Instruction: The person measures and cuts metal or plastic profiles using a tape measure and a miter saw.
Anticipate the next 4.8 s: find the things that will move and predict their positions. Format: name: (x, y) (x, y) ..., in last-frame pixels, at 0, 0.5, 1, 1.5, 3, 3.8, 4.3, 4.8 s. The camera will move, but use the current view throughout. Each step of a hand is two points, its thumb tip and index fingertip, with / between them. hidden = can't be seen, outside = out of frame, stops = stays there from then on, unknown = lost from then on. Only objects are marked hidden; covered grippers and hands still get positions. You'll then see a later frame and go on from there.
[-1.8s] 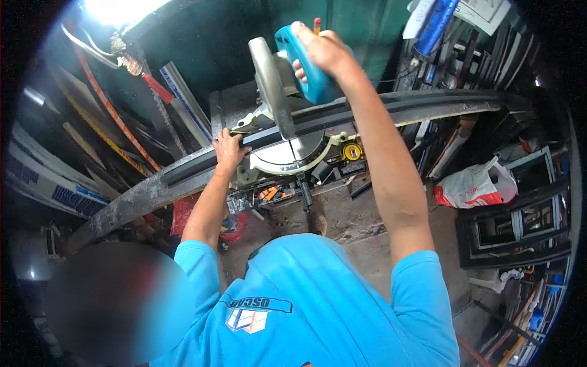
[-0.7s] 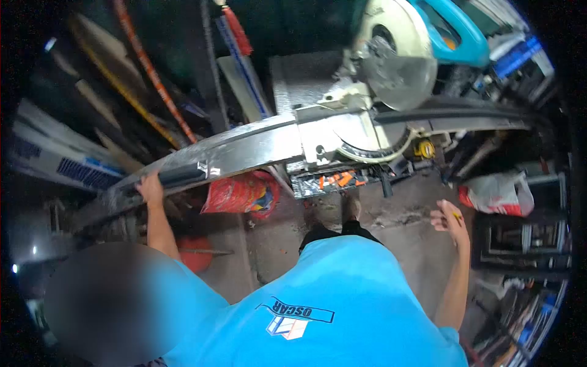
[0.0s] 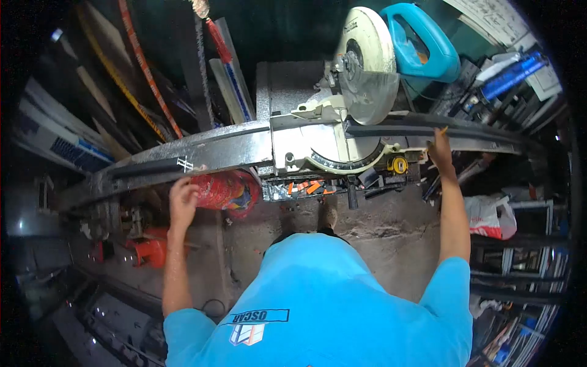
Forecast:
yellow tape measure: (397, 165) (397, 165) (397, 165) (410, 158) (413, 134) (418, 127) stops
yellow pencil: (443, 131) (437, 140) (374, 144) (396, 162) (407, 129) (416, 124) (416, 121) (413, 115)
long black profile: (436, 131) (423, 131) (385, 135) (381, 138) (381, 138) (360, 137) (355, 137) (362, 135)
left hand: (194, 195)/(195, 188) (245, 238)/(245, 234) (301, 202)/(301, 197) (330, 200)/(332, 195) (235, 142)/(230, 146) (235, 151)/(233, 139) (257, 137)/(252, 135) (261, 135)/(253, 136)
right hand: (431, 142)/(434, 128) (436, 129)/(435, 123) (371, 139)/(374, 130) (386, 164)/(405, 151) (405, 136)/(410, 120) (414, 132)/(418, 116) (415, 124)/(419, 112) (408, 119)/(413, 111)

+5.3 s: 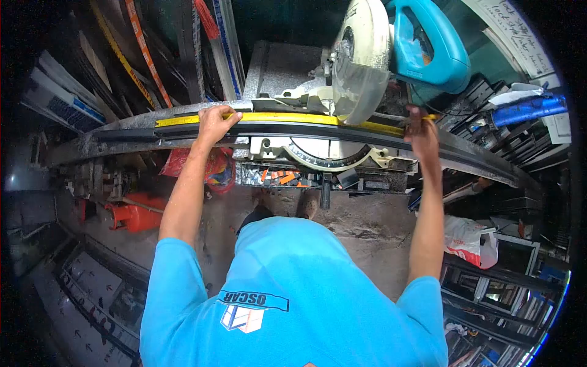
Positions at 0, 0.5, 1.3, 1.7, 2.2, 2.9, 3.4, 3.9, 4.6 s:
yellow tape measure: (413, 134) (416, 132) (416, 132) (416, 132) (416, 132) (416, 132) (410, 131) (406, 162) (398, 182)
yellow pencil: (426, 118) (340, 134) (339, 133) (338, 132) (338, 132) (347, 131) (415, 134) (412, 166) (400, 182)
left hand: (241, 115)/(234, 116) (241, 115)/(232, 114) (242, 118)/(233, 117) (242, 118)/(233, 117) (241, 118)/(233, 117) (242, 118)/(233, 117) (239, 114)/(231, 114) (334, 181)/(342, 166) (272, 123)/(264, 112)
right hand: (406, 113)/(407, 119) (321, 123)/(319, 118) (323, 128)/(325, 129) (322, 128)/(324, 128) (324, 127)/(325, 127) (326, 127)/(329, 128) (408, 125)/(425, 121) (406, 157)/(422, 145) (395, 176)/(412, 165)

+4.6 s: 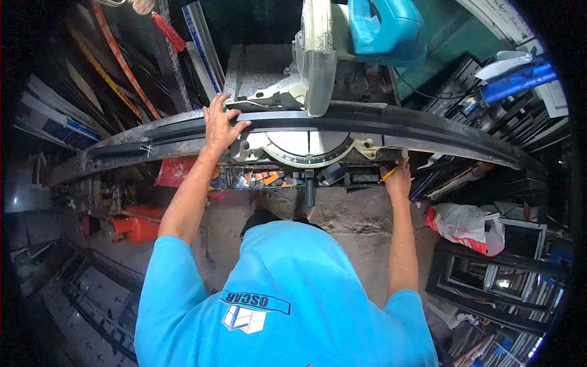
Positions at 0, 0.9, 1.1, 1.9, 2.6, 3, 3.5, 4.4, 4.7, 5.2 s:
miter saw head with teal handle: (347, 37) (347, 37) (347, 37) (338, 51) (335, 93) (334, 94) (335, 94) (336, 91) (334, 96) (336, 96)
yellow pencil: (390, 172) (374, 143) (386, 144) outside (392, 111) (392, 110) (391, 115) (416, 105) (410, 116) (412, 117)
long black profile: (330, 123) (331, 120) (329, 118) (313, 119) (308, 117) (307, 117) (307, 118) (302, 118) stops
left hand: (248, 125)/(239, 115) (259, 124)/(251, 113) stops
right hand: (384, 167)/(401, 154) (367, 134)/(386, 123) (382, 131)/(389, 122) outside/(370, 12) (352, 79)/(375, 76) (351, 78)/(374, 76) (357, 80)/(378, 78) (385, 65)/(368, 94) (384, 72)/(365, 100) (384, 75)/(369, 100)

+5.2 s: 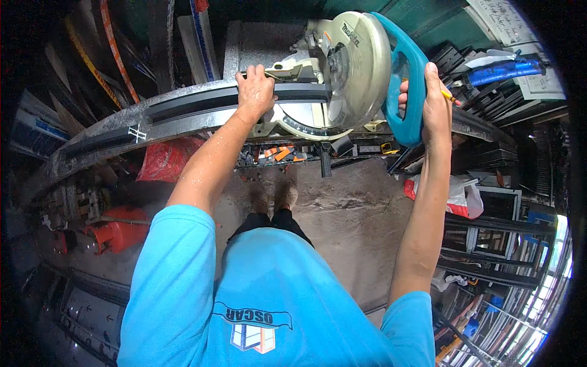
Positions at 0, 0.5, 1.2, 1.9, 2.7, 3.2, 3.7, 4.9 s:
miter saw head with teal handle: (374, 72) (368, 77) (360, 81) (358, 82) (369, 70) (373, 46) (374, 45) (373, 25)
yellow pencil: (448, 95) (439, 107) (412, 131) (406, 130) hidden hidden (436, 35) (85, 149)
long black profile: (321, 93) (321, 92) (415, 104) (424, 109) stops
short black profile piece: (98, 142) (98, 142) (98, 142) (98, 142) (98, 142) (98, 142) (98, 142) (64, 151)
short black profile piece: hidden hidden hidden (246, 100) (234, 99) (210, 113) (193, 186) (49, 172)
left hand: (273, 98)/(268, 87) (274, 98)/(269, 87) (273, 99)/(269, 85) (273, 99)/(267, 85) (275, 98)/(267, 85) (277, 116)/(273, 107) (205, 186)/(213, 156) (66, 175)/(69, 171)
right hand: (432, 63)/(410, 79) (429, 74)/(407, 87) (415, 103)/(395, 108) (412, 108)/(392, 115) (431, 60)/(410, 78) (422, 18)/(423, 34) (426, 15)/(436, 21) (85, 154)/(84, 145)

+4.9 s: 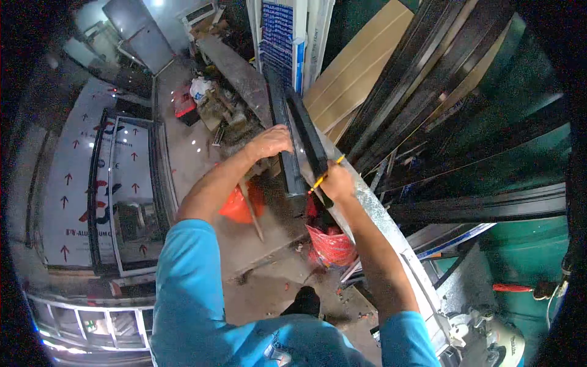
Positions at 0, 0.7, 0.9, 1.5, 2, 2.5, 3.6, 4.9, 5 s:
yellow pencil: (327, 173) (315, 163) (326, 192) outside outside hidden outside outside outside
short black profile piece: (307, 133) (302, 136) (301, 153) (303, 134) stops
short black profile piece: (284, 133) (287, 146) (284, 141) (289, 134) stops
left hand: (284, 151)/(291, 154) (288, 156)/(298, 157) (281, 157)/(297, 152) (288, 301)/(288, 295) (331, 301)/(330, 298) (339, 361)/(338, 356) outside unknown
right hand: (322, 177)/(330, 168) (302, 165)/(316, 157) (317, 192)/(325, 183) outside outside outside outside outside outside

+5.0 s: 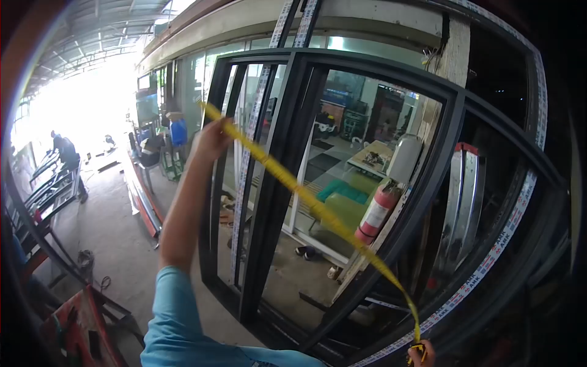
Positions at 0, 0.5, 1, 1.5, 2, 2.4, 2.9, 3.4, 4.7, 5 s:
yellow tape measure: (417, 353) (421, 322) (417, 310) (419, 306) (418, 309) (418, 312) (417, 330) outside outside outside
yellow pencil: (424, 356) (429, 338) (435, 313) (435, 311) (435, 314) (433, 316) (416, 344) outside hidden hidden
left hand: (229, 130)/(232, 118) (353, 63)/(358, 67) (347, 55)/(352, 58) (348, 54)/(351, 58) (348, 55)/(350, 58) (348, 55)/(351, 59) (334, 73)/(340, 72) (356, 361)/(356, 362) outside outside
right hand: (409, 350)/(413, 343) (436, 312)/(437, 308) (427, 300)/(434, 298) (424, 294)/(428, 293) (424, 296)/(427, 296) (422, 298)/(427, 297) (405, 328)/(422, 317) outside unknown

